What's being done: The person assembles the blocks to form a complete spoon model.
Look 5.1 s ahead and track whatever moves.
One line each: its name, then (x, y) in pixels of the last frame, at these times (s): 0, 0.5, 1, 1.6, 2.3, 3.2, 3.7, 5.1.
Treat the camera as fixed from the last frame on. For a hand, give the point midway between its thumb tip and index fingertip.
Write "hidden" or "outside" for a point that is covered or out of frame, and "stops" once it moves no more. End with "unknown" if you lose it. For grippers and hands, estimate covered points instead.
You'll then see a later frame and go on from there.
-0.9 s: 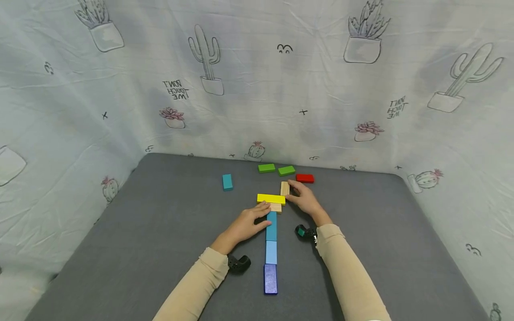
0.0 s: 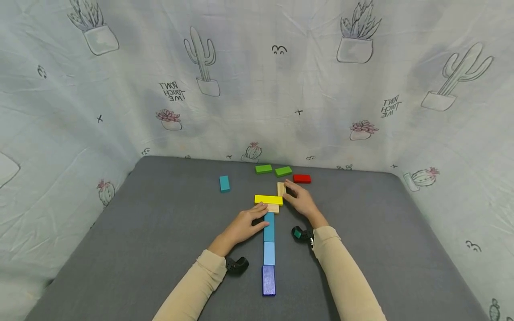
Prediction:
short teal block: (224, 183) (224, 183) (224, 183) (224, 183) (224, 183) (225, 183) (225, 183) (254, 185)
left hand: (267, 218) (266, 217) (266, 216) (252, 202) (220, 185) (221, 184) (221, 183) (252, 186)

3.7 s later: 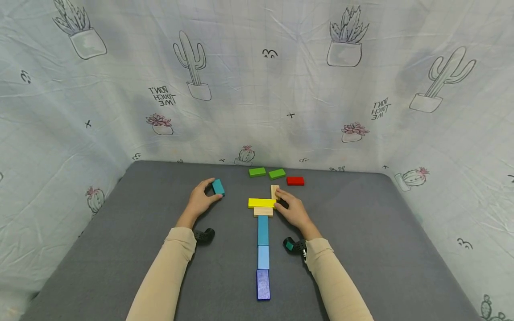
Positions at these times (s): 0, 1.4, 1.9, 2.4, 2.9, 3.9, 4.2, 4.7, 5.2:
short teal block: (218, 187) (248, 189) stops
left hand: (214, 187) (245, 190) (246, 191) (244, 191) (250, 199) (249, 198) unknown

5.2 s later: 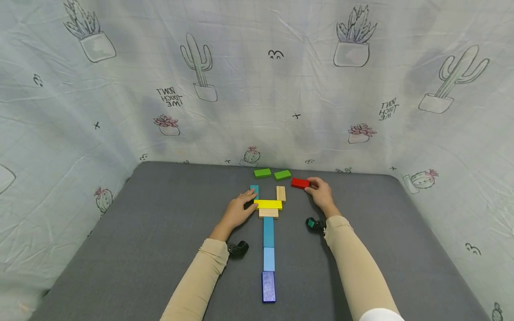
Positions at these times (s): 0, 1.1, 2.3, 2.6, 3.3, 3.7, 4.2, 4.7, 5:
red block: (300, 184) (273, 190) (267, 195) stops
right hand: (306, 184) (277, 190) (271, 195) (271, 196) (290, 181) (289, 177) stops

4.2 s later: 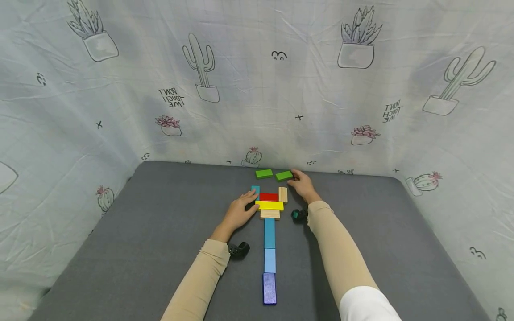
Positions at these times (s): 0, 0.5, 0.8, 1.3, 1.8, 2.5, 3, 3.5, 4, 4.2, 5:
green block: (284, 176) (284, 176) (283, 178) (284, 179) (276, 182) (269, 187) stops
right hand: (288, 175) (287, 175) (287, 178) (288, 179) (280, 183) (272, 187) (272, 188) (273, 188) (279, 182) (280, 180) (274, 172)

